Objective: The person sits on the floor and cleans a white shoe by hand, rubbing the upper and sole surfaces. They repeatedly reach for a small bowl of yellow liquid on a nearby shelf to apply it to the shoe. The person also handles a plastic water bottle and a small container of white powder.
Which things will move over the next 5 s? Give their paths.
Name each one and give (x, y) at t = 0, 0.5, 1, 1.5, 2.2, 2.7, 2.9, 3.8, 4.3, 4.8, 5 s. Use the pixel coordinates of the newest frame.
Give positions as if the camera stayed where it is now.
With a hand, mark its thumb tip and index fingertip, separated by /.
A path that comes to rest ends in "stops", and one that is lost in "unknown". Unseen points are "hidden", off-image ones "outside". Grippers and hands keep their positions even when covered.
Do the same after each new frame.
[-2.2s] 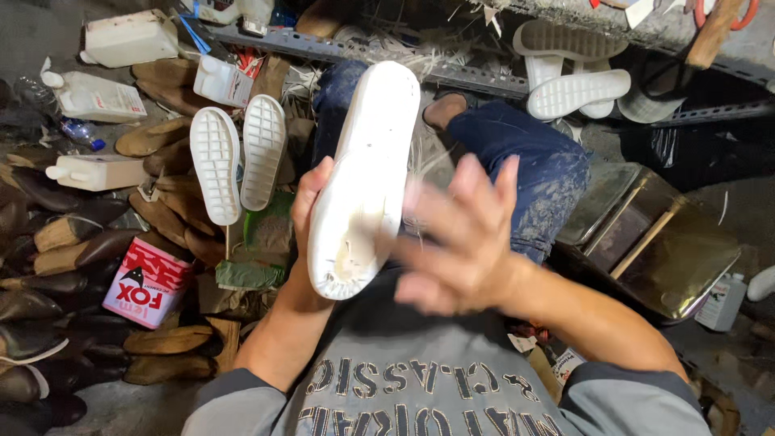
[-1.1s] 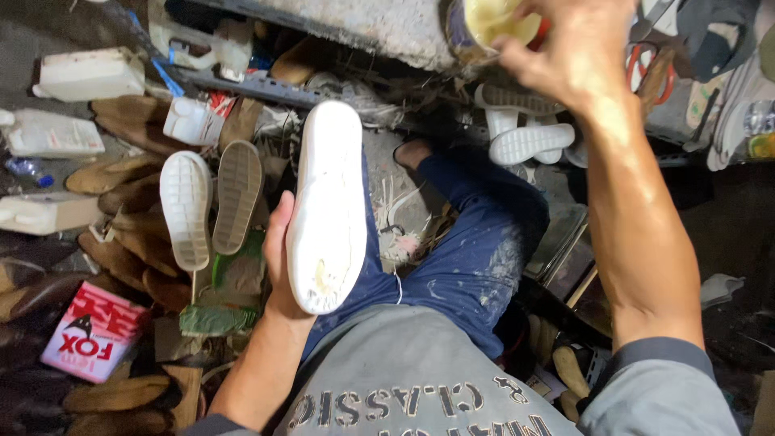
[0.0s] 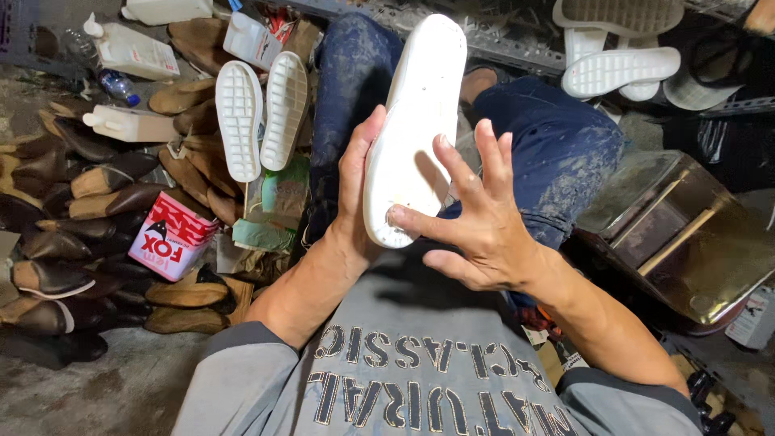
white shoe on a wooden last: (417, 131) (425, 132) (435, 143) (412, 165) (367, 117) (419, 124) (410, 140) (389, 172) (383, 136) (370, 104) (360, 101)
left hand: (380, 116)/(442, 122) (395, 119)/(453, 122) (397, 139)/(455, 129) (380, 155)/(416, 132) (360, 148)/(334, 90) (420, 183)/(383, 126) (400, 179)/(368, 111) (356, 152)/(415, 156) (342, 126)/(412, 133) (319, 102)/(373, 84) (311, 108)/(359, 89)
right hand: (435, 264)/(396, 223) (464, 275)/(412, 242) (466, 235)/(427, 182) (462, 179)/(451, 104) outside (668, 5)/outside (618, 114)/(652, 41) (441, 223)/(416, 173) (425, 278)/(398, 239) (405, 271)/(394, 219) (396, 261)/(394, 209)

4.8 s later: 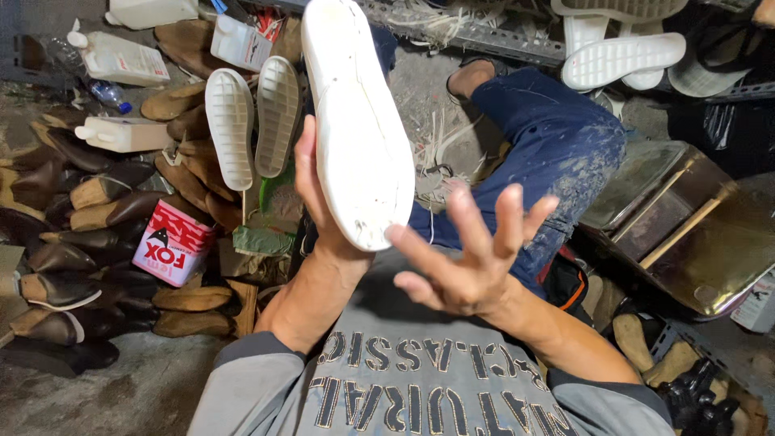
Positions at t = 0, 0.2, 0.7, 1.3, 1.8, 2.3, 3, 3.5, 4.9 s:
white shoe on a wooden last: (360, 127) (350, 124) (351, 124) (387, 128) (421, 196) (406, 210) (367, 150) (395, 208) outside
left hand: (307, 129)/(363, 105) (299, 136)/(348, 111) (305, 134)/(347, 107) (342, 141)/(391, 135) (385, 188)/(434, 167) (375, 205)/(412, 184) (325, 146)/(385, 137) (398, 210)/(425, 242) (419, 135)/(431, 140)
right hand: (402, 298)/(389, 245) (393, 288)/(388, 235) (405, 309)/(387, 250) (423, 316)/(389, 260) (458, 212)/(422, 140) (464, 202)/(449, 132) (396, 318)/(388, 259) (506, 261)/(552, 140) unknown

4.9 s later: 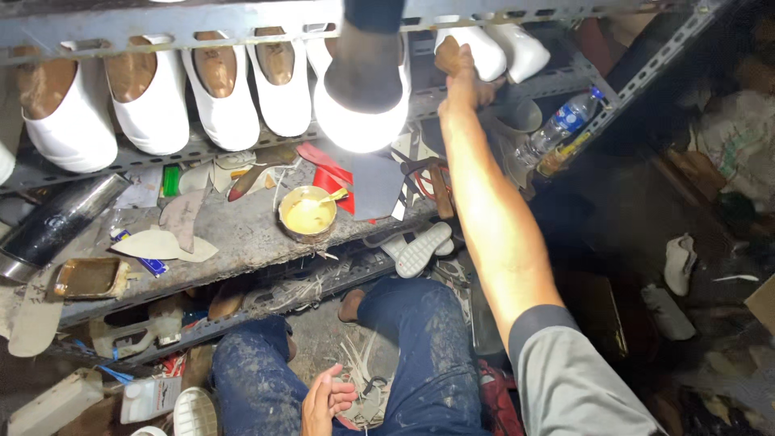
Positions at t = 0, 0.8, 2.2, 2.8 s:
right hand: (467, 46)/(504, 68) (460, 55)/(525, 51) (566, 48)/(564, 53) (484, 233)/(495, 223)

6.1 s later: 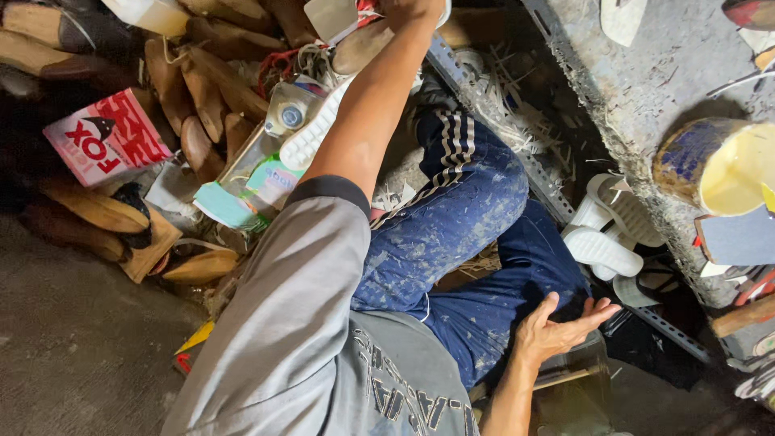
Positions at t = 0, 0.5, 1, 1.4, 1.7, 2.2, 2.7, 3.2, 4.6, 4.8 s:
white rubber sole with grid pattern: (322, 124) (322, 124) (342, 118) (343, 112) (452, 70) hidden hidden hidden hidden hidden
small round plastic cap: (291, 116) (291, 116) (291, 116) (291, 116) (291, 116) (291, 116) (291, 116) (291, 116) (281, 95) hidden
right hand: (559, 300)/(617, 316) (558, 296)/(616, 311) (560, 308)/(622, 324) (558, 315)/(619, 332) (556, 310)/(616, 327) (561, 295)/(621, 311) (567, 301)/(626, 321) (564, 315)/(622, 335) (571, 314)/(622, 333) (575, 313)/(627, 333)

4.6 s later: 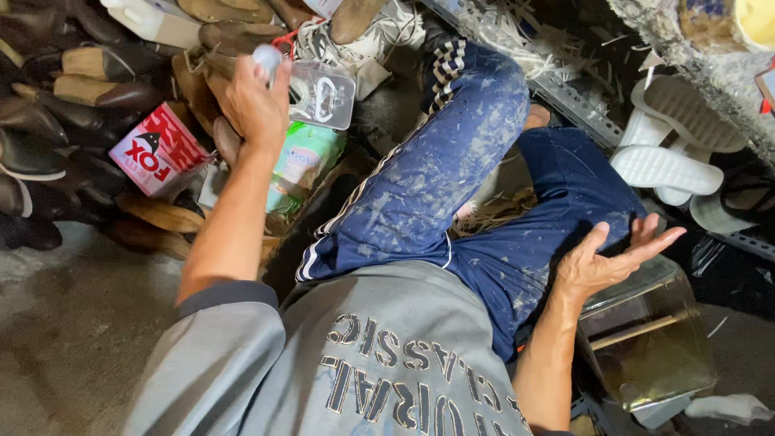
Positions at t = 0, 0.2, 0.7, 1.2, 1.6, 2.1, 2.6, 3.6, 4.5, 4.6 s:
round tin of yellow glue: (727, 22) (727, 22) (727, 22) outside (643, 125) (354, 117) (271, 105) (294, 101) (284, 93) (286, 92)
yellow glue brush: hidden hidden hidden outside (668, 137) (696, 220) hidden hidden hidden hidden
rectangular metal can with green label: (303, 139) (303, 139) (303, 139) (303, 139) (303, 139) (303, 139) (303, 139) (303, 139) (306, 124) (304, 125)
left hand: (288, 67)/(271, 76) (327, 71)/(310, 74) (381, 98)/(362, 84) (764, 60)/outside (619, 200)/(671, 54) (378, 169)/(301, 89) (280, 149)/(273, 87) (295, 115)/(323, 97) (278, 103)/(261, 76) (281, 105)/(264, 79)
right hand: (610, 230)/(677, 241) (613, 228)/(681, 239) (607, 233)/(684, 245) (632, 242)/(706, 252) (747, 178)/outside (744, 251)/(733, 250) (533, 196)/(583, 173) (517, 201)/(565, 173) (341, 119)/(332, 62) (342, 118)/(329, 66)

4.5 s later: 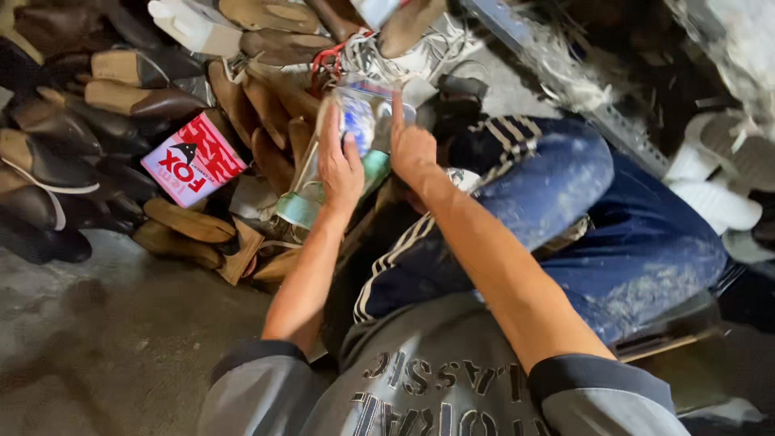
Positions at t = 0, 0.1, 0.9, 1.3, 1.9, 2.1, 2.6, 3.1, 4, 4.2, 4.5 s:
rectangular metal can with green label: (357, 145) (353, 145) (338, 134) (341, 137) (348, 134) (349, 136) (354, 128) (354, 128) (350, 120) (346, 122) (353, 124)
left hand: (350, 138)/(336, 112) (352, 140)/(338, 114) (351, 148)/(340, 124) (358, 152)/(345, 129) (356, 154)/(344, 132) (357, 151)/(343, 129) (357, 149)/(344, 126) (360, 149)/(329, 120) (360, 149)/(347, 127) (363, 148)/(350, 124) (360, 146)/(334, 120)
right hand: (403, 147)/(398, 92) (403, 145)/(394, 94) (348, 87)/(315, 58) (333, 90)/(300, 71) (372, 89)/(323, 61) (382, 100)/(327, 57) (390, 104)/(363, 17) (500, 118)/(537, 33) (331, 96)/(318, 67) (333, 89)/(320, 59) (369, 34)/outside

